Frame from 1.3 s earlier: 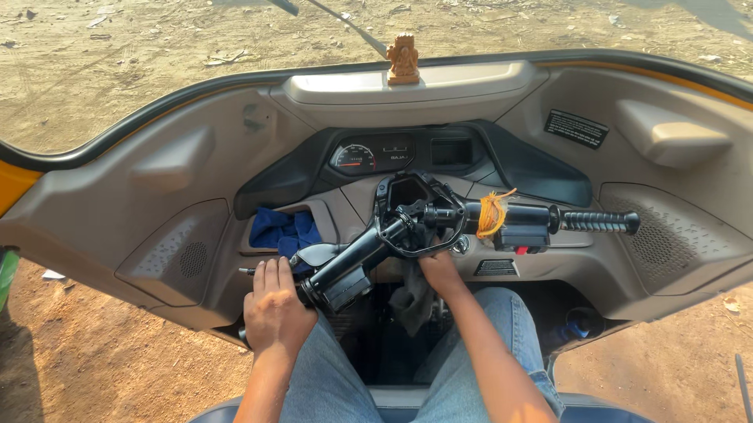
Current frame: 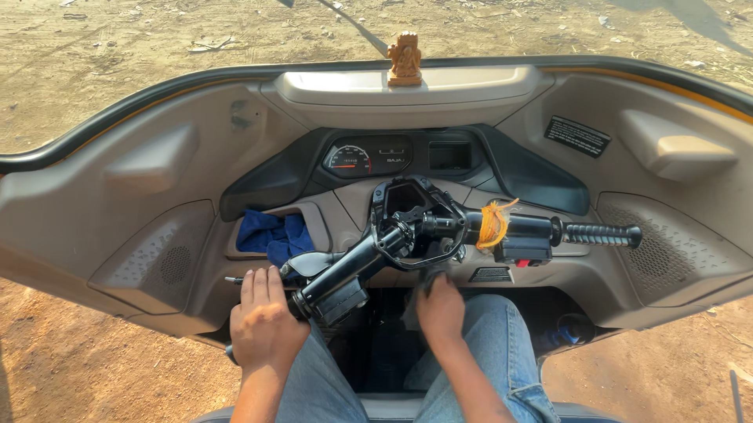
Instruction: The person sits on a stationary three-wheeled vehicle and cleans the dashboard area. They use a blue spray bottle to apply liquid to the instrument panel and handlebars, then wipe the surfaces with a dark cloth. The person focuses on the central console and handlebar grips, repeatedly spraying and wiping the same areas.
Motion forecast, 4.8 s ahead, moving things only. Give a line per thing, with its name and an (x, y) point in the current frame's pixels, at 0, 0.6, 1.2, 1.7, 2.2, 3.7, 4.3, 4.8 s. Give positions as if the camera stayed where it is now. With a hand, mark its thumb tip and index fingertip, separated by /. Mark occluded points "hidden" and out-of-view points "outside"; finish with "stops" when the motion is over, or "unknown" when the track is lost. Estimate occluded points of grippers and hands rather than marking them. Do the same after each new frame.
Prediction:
dark grey cloth: (419, 298) (405, 304) (416, 296) (422, 302) (405, 301) (413, 310) (408, 315) (417, 320)
left hand: (300, 300)/(271, 269) (296, 301)/(269, 268) (290, 308)/(268, 269) (288, 309)/(269, 272) (286, 310)/(265, 272) (306, 307)/(278, 276) stops
right hand: (421, 286)/(431, 283) (407, 296)/(419, 283) (411, 274)/(415, 261) (418, 266)/(420, 260) (409, 269)/(408, 255) (410, 291)/(411, 284) (409, 302)/(407, 292) (419, 304)/(408, 290)

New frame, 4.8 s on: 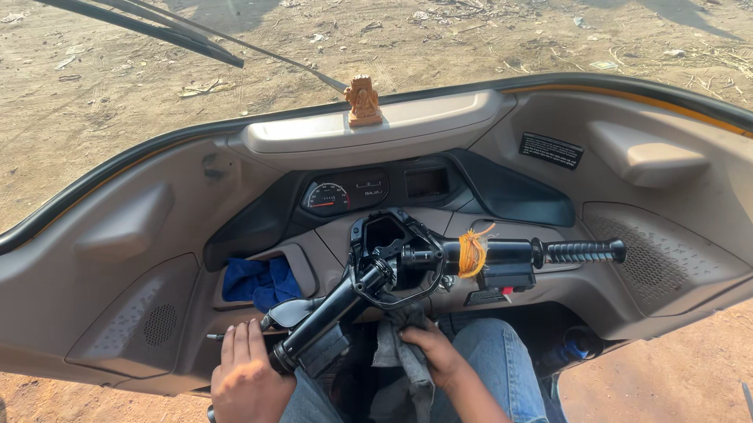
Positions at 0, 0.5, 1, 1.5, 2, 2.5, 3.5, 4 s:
dark grey cloth: (402, 350) (390, 350) (400, 366) (411, 354) (433, 387) (432, 375) (392, 330) (399, 340)
left hand: (281, 348)/(251, 321) (277, 346)/(247, 320) (290, 346)/(252, 320) (292, 346)/(254, 325) (275, 369)/(252, 331) (267, 355)/(240, 323) (263, 350)/(237, 318) (261, 352)/(237, 323)
right hand: (402, 334)/(391, 319) (395, 336)/(381, 321) (400, 353)/(388, 338) (399, 335)/(376, 330) (443, 322)/(440, 337) (430, 349)/(421, 333) (382, 328)/(389, 319) (388, 348)/(401, 338)

